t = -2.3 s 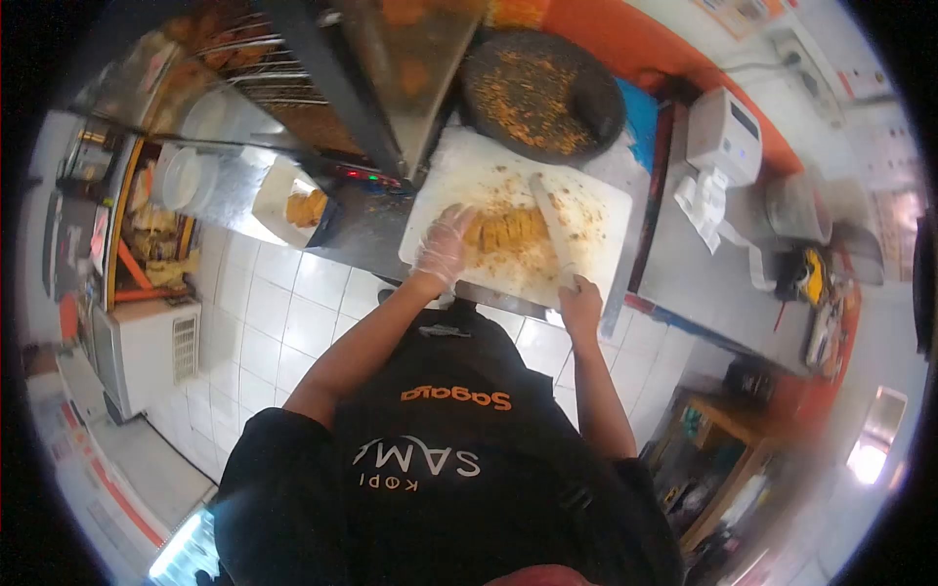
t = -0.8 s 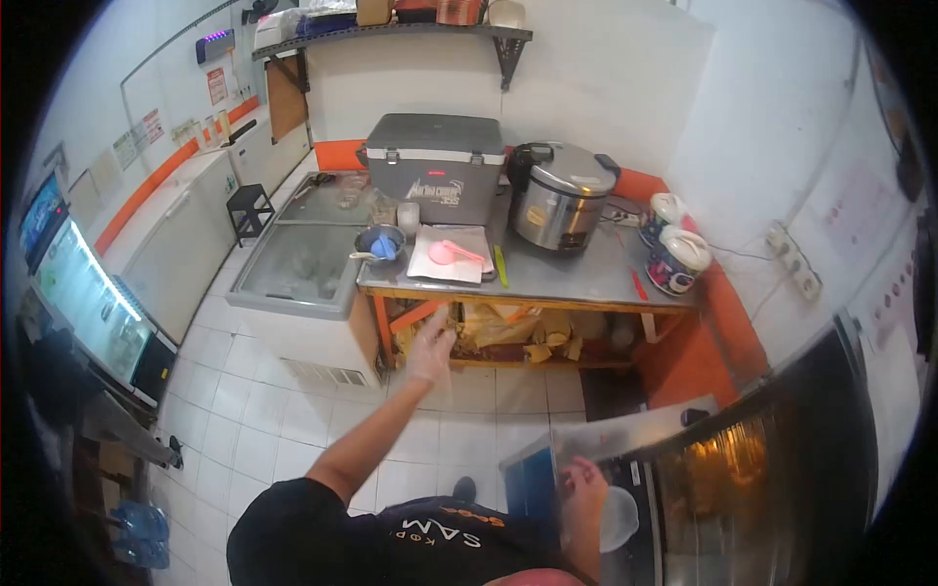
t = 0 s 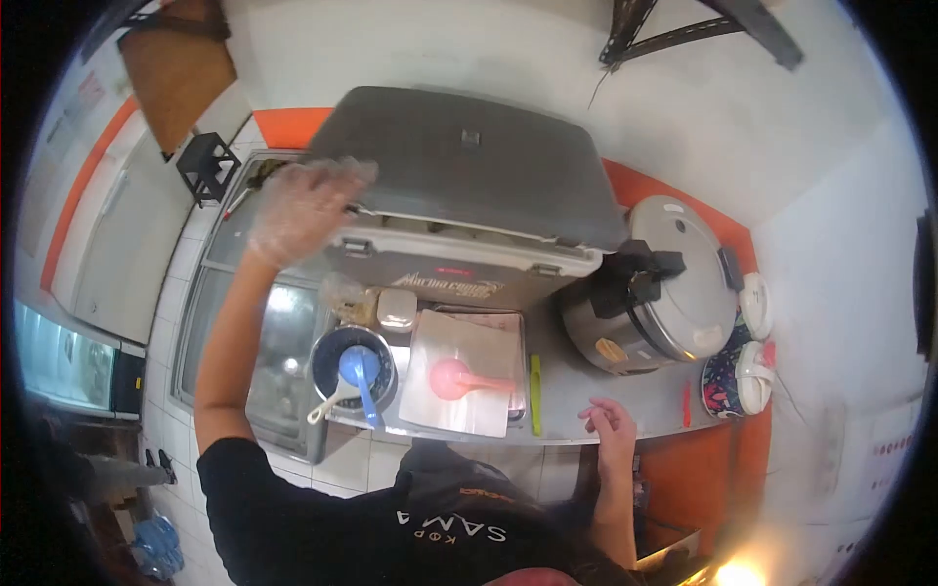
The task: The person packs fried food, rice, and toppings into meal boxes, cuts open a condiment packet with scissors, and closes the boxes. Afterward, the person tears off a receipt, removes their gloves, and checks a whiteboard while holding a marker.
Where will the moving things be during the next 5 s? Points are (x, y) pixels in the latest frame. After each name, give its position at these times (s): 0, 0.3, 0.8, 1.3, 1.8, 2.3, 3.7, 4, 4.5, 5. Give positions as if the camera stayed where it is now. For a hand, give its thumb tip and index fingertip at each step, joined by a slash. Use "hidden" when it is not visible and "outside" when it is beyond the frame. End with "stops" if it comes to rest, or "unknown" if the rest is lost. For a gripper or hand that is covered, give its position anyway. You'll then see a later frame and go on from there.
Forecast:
gray cooler lid: (466, 161) (480, 72) (487, 134) (485, 73) (485, 104) (465, 157) (466, 171) stops
paper-wrapped rice portion: hidden (515, 236) (520, 259) (524, 275) (530, 199) (529, 412) (568, 492) (578, 544) outside outside
left hand: (341, 216)/(365, 173) (339, 80)/(356, 47) (369, 65)/(385, 26) (357, 61)/(369, 23) (337, 88)/(350, 63) (341, 221)/(354, 184) unknown
right hand: (596, 410)/(593, 400) (560, 317)/(556, 311) (546, 248)/(539, 241) (524, 269)/(519, 265) (540, 211)/(551, 202) (519, 422)/(514, 402) (585, 489)/(584, 474) (591, 550)/(592, 534) outside outside

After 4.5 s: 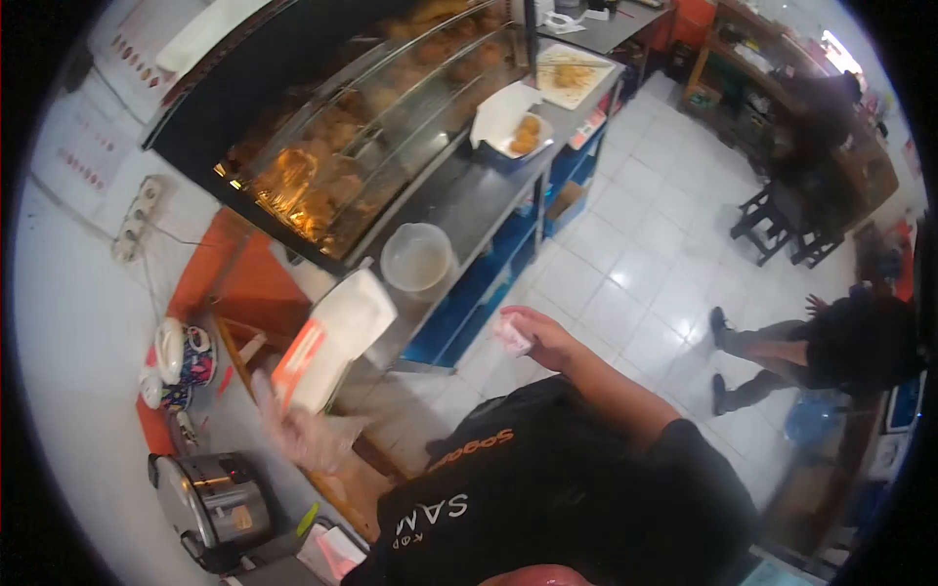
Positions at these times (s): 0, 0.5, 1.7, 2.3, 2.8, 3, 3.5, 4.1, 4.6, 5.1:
sliced fried chicken fillet: (564, 76) (564, 76) (564, 76) (567, 79) (569, 76) (568, 76) (548, 75) (520, 148) (487, 202) (483, 202)
paper-wrapped rice portion: (511, 335) (566, 196) (509, 154) stops
small orange, green and white box: (334, 340) (480, 244) hidden hidden hidden hidden hidden (470, 200) (470, 200) (467, 215)
left hand: (286, 409)/(273, 396) (446, 236)/(437, 209) unknown
right hand: (513, 319)/(501, 317) (556, 187)/(563, 185) (608, 127)/(604, 129) (662, 121)/(659, 121) (675, 140)/(673, 141) (673, 138)/(671, 139) (669, 134)/(666, 136) (629, 114)/(625, 114) (565, 133)/(555, 145) (515, 164)/(506, 173)

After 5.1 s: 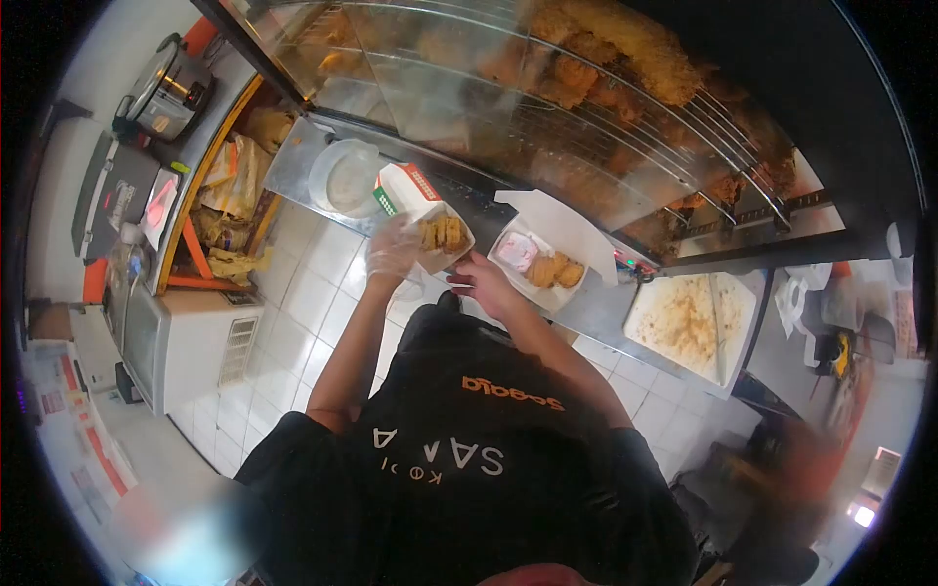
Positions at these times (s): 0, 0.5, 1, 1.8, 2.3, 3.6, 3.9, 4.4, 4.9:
sliced fried chicken fillet: (443, 233) (443, 233) (443, 233) (471, 226) (476, 228) (570, 417) (638, 438) (754, 400) (784, 351)
paper-wrapped rice portion: (516, 251) (516, 251) (516, 251) (516, 251) (522, 255) hidden hidden (772, 395) (791, 362)
small orange, green and white box: (422, 215) (436, 213) (436, 213) (445, 216) (449, 215) (542, 406) (614, 428) (745, 390) (779, 336)
white and blue meal box with fried chicken: (542, 259) (542, 259) (542, 259) (544, 258) (546, 260) (676, 426) (725, 438) (784, 414) (804, 375)
white printed order slip: (909, 256) (909, 256) (909, 256) (516, 264) hidden hidden hidden hidden hidden
left hand: (423, 245)/(417, 226) (417, 233)/(420, 233) (437, 233)/(445, 236) (443, 233)/(442, 233) (447, 234)/(449, 228) (555, 442)/(551, 430) (624, 463)/(622, 451) (756, 415)/(752, 400) (789, 351)/(783, 342)
right hand: (460, 266)/(456, 255) (597, 313)/(598, 309) (892, 304)/(906, 313) (535, 285)/(536, 271) (556, 302)/(563, 293) (633, 438)/(641, 422) (713, 452)/(722, 437) (780, 435)/(780, 426) (806, 391)/(803, 386)

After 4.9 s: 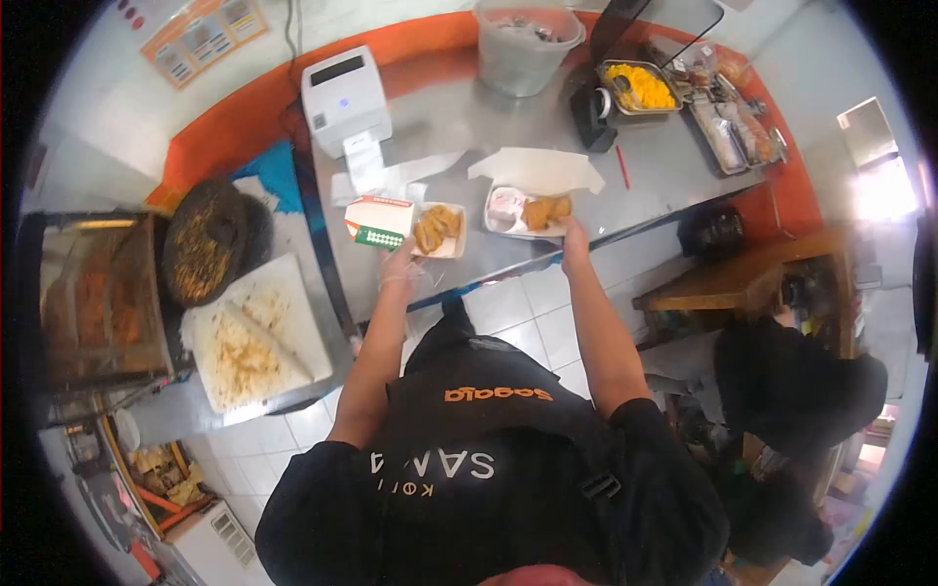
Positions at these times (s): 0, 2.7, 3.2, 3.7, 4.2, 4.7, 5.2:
paper-wrapped rice portion: (506, 207) (508, 169) stops
small orange, green and white box: (406, 227) (412, 206) stops
white and blue meal box with fried chicken: (529, 205) (526, 167) (526, 167) (554, 152) (567, 139) stops

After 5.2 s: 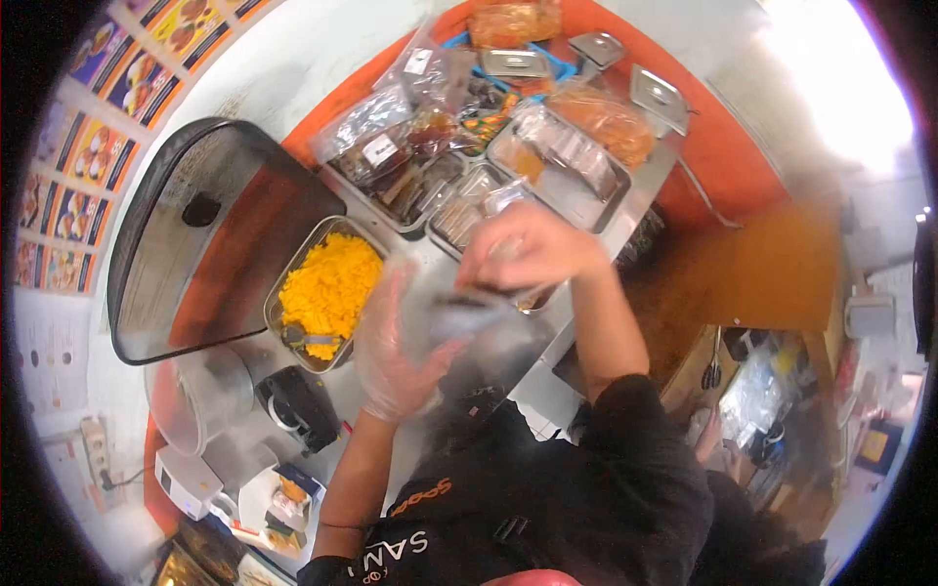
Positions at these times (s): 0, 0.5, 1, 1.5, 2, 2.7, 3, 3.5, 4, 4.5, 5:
dark condiment packet: (472, 312) (425, 399) (436, 392) (442, 395) (389, 414) (399, 426) (408, 429) (409, 426) (415, 423) (427, 425) (405, 400)
black-handled scissors: (712, 363) (712, 363) (716, 357) (656, 383) (485, 447) (455, 461) (453, 467) (450, 478) (450, 474) (435, 463) (464, 370)
left hand: (439, 332)/(419, 286) (425, 404)/(425, 400) (430, 390)/(430, 385) (433, 390)/(436, 380) (372, 417)/(364, 382) (402, 437)/(394, 401) (409, 444)/(400, 408) (407, 435)/(406, 414) (411, 433)/(410, 419) (422, 433)/(426, 419) (412, 409)/(412, 394)
right hand: (487, 271)/(486, 270) (471, 342)/(468, 336) (710, 376)/(710, 381) (648, 381)/(647, 381) (498, 460)/(492, 448) (470, 459)/(474, 455) (471, 463)/(473, 459) (472, 471)/(478, 465) (467, 465)/(476, 458) (459, 454)/(462, 447) (486, 369)/(497, 355)

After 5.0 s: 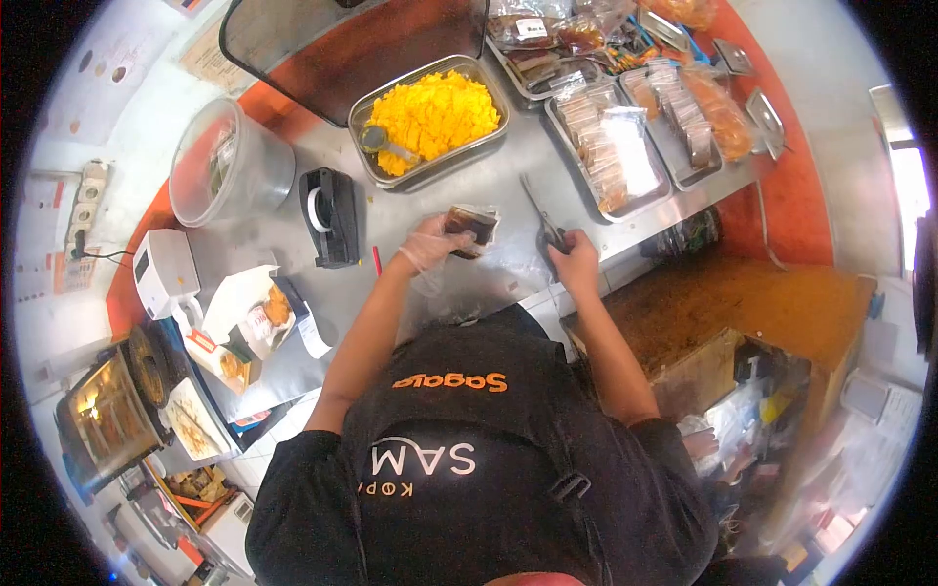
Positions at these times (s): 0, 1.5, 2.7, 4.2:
dark condiment packet: (471, 230) (540, 247) (269, 339) (268, 336)
left hand: (475, 240)/(478, 229) (444, 242)/(445, 212) (251, 366)/(248, 359) (417, 180)/(413, 172)
right hand: (550, 247)/(563, 240) (556, 248)/(553, 242) (279, 333)/(274, 328) (404, 169)/(406, 164)

